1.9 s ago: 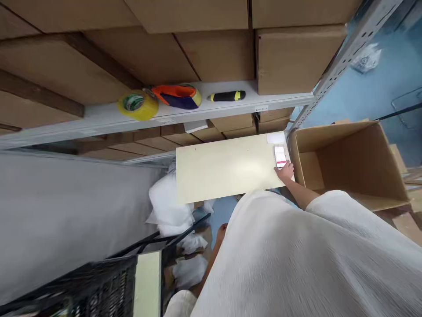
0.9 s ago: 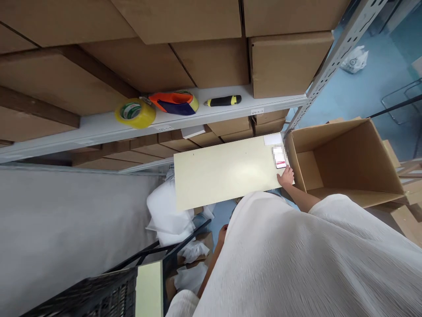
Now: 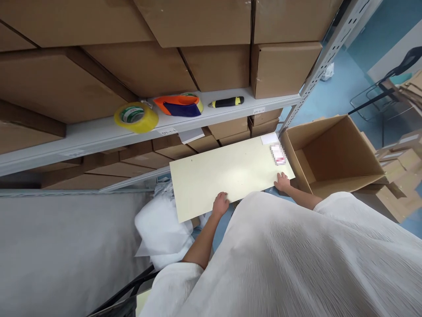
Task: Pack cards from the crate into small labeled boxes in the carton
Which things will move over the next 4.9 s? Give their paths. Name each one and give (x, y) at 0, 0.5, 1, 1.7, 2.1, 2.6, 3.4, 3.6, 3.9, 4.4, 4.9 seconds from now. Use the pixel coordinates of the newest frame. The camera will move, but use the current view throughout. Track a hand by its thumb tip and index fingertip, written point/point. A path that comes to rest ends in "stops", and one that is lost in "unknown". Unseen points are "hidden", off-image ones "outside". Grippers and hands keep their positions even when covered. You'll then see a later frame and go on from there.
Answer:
left hand: (226, 201)/(228, 194) (228, 201)/(228, 192) (234, 199)/(231, 191) (235, 202)/(228, 194) (220, 228)/(210, 220) (185, 290)/(172, 284) outside outside outside outside outside
right hand: (275, 182)/(277, 174) (276, 183)/(278, 174) (266, 176)/(265, 168) (255, 176)/(251, 168) (232, 198)/(227, 189) (190, 254)/(181, 248) outside outside outside outside outside

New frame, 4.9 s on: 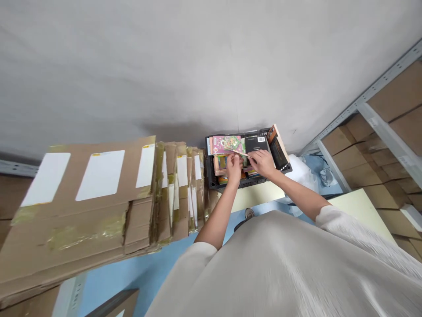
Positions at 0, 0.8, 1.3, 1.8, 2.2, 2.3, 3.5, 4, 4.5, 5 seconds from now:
small pink illustrated card booklet: (237, 152) (345, 207) (354, 223) (349, 214) (349, 210) (348, 209) (351, 214) (346, 207) (345, 208) (349, 211)
left hand: (237, 153)/(237, 154) (351, 211)/(341, 208) (358, 222)/(352, 218) (343, 210)/(343, 209) (338, 209)/(341, 210) (337, 211)/(341, 210) (341, 219)/(343, 214) (340, 201)/(339, 203) (335, 206)/(338, 202) (343, 214)/(340, 208)
right hand: (249, 158)/(245, 157) (344, 224)/(343, 217) (355, 234)/(359, 235) (350, 221)/(351, 221) (349, 221)/(347, 218) (347, 220)/(346, 215) (347, 218)/(349, 221) (353, 221)/(352, 219) (345, 220)/(344, 217) (348, 217)/(346, 217)

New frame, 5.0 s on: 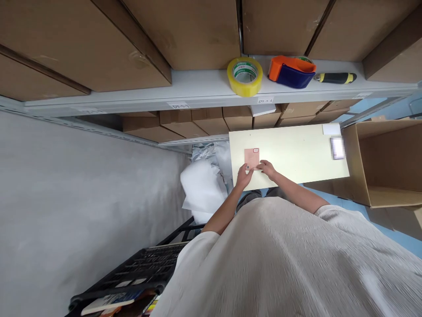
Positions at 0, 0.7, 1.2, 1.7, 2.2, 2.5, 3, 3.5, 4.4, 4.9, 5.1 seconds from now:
small pink illustrated card booklet: (252, 158) (250, 158) (246, 155) (240, 146) (238, 143) stops
black and yellow utility knife: (336, 77) (336, 77) (336, 77) (336, 77) (336, 77) (336, 77) (336, 77) (326, 78) (327, 149) (322, 151) (326, 147)
left hand: (253, 169)/(248, 164) (248, 179)/(250, 168) (248, 178)/(249, 167) (243, 167)/(243, 157) (240, 163)/(242, 153) (244, 168)/(247, 159) (257, 176)/(258, 170) (280, 184)/(279, 180) (285, 184)/(284, 181) stops
right hand: (257, 166)/(258, 162) (257, 176)/(252, 170) (257, 177)/(251, 167) (249, 167)/(244, 157) (249, 164)/(242, 156) (268, 162)/(264, 157) (339, 101)/(336, 92) (331, 83)/(329, 76) (326, 153)/(327, 153) (321, 158)/(322, 154) (322, 150)/(322, 148)

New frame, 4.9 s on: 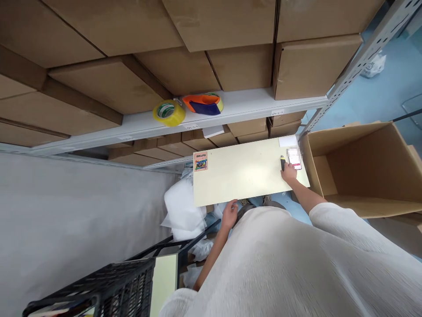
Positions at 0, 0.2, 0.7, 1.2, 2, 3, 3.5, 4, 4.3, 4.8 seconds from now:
orange and blue tape dispenser: (203, 104) (203, 104) (203, 104) (204, 105) (272, 167) (274, 168) stops
left hand: (236, 205)/(237, 201) (236, 204)/(237, 200) (226, 198)/(227, 194) (216, 201)/(217, 198) (233, 199)/(234, 196) (243, 203)/(243, 200) (234, 203)/(235, 200) (193, 220)/(193, 215) (177, 231)/(177, 224) (174, 230)/(173, 225)
right hand: (283, 171)/(285, 167) (278, 163)/(280, 161) (218, 119)/(214, 107) (209, 113)/(209, 105) (271, 176)/(271, 173) (273, 177)/(272, 174) (259, 172)/(260, 172) (210, 189)/(211, 190) (184, 206)/(185, 207) (180, 201)/(179, 203)

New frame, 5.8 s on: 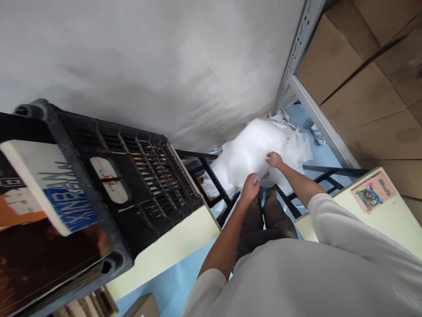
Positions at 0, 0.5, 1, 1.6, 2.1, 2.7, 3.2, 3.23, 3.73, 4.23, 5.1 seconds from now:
small pink illustrated card booklet: (374, 193) (374, 193) (374, 193) (374, 193) (374, 193) (374, 193) (374, 193) (374, 193) (374, 193) (367, 193) (378, 241)
thin white foam wrap sheet: (255, 157) (262, 154) (333, 187) (375, 248) (357, 247) (345, 242) (340, 228) (340, 227) (334, 224) (331, 224) (343, 229)
left hand: (258, 181)/(260, 175) (269, 186)/(273, 179) (312, 211)/(325, 205) (354, 260)/(361, 246) (336, 260)/(342, 243) (330, 247)/(335, 228) (331, 232)/(339, 217) (331, 230)/(340, 215) (319, 222)/(334, 210) (315, 222)/(335, 210) (330, 225)/(344, 209)
right hand: (267, 161)/(265, 157) (291, 149)/(286, 146) unknown

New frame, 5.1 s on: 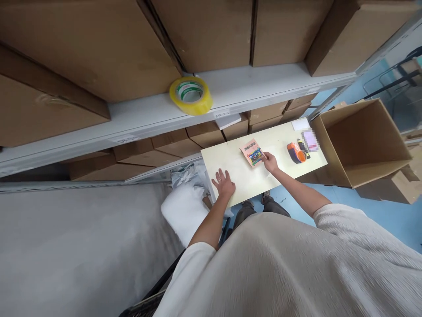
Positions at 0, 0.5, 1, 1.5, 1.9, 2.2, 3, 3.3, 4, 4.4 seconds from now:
small pink illustrated card booklet: (242, 162) (258, 163) (261, 163) (263, 162) (261, 162) (261, 160) (258, 160) (248, 164) (246, 169) (256, 162)
left hand: (232, 184)/(226, 171) (258, 179)/(257, 167) (262, 180)/(259, 167) (263, 179)/(261, 167) (260, 177)/(257, 166) (260, 177)/(262, 164) (264, 168)/(259, 166) (248, 172)/(248, 170) (245, 178)/(242, 173) (257, 174)/(255, 167)

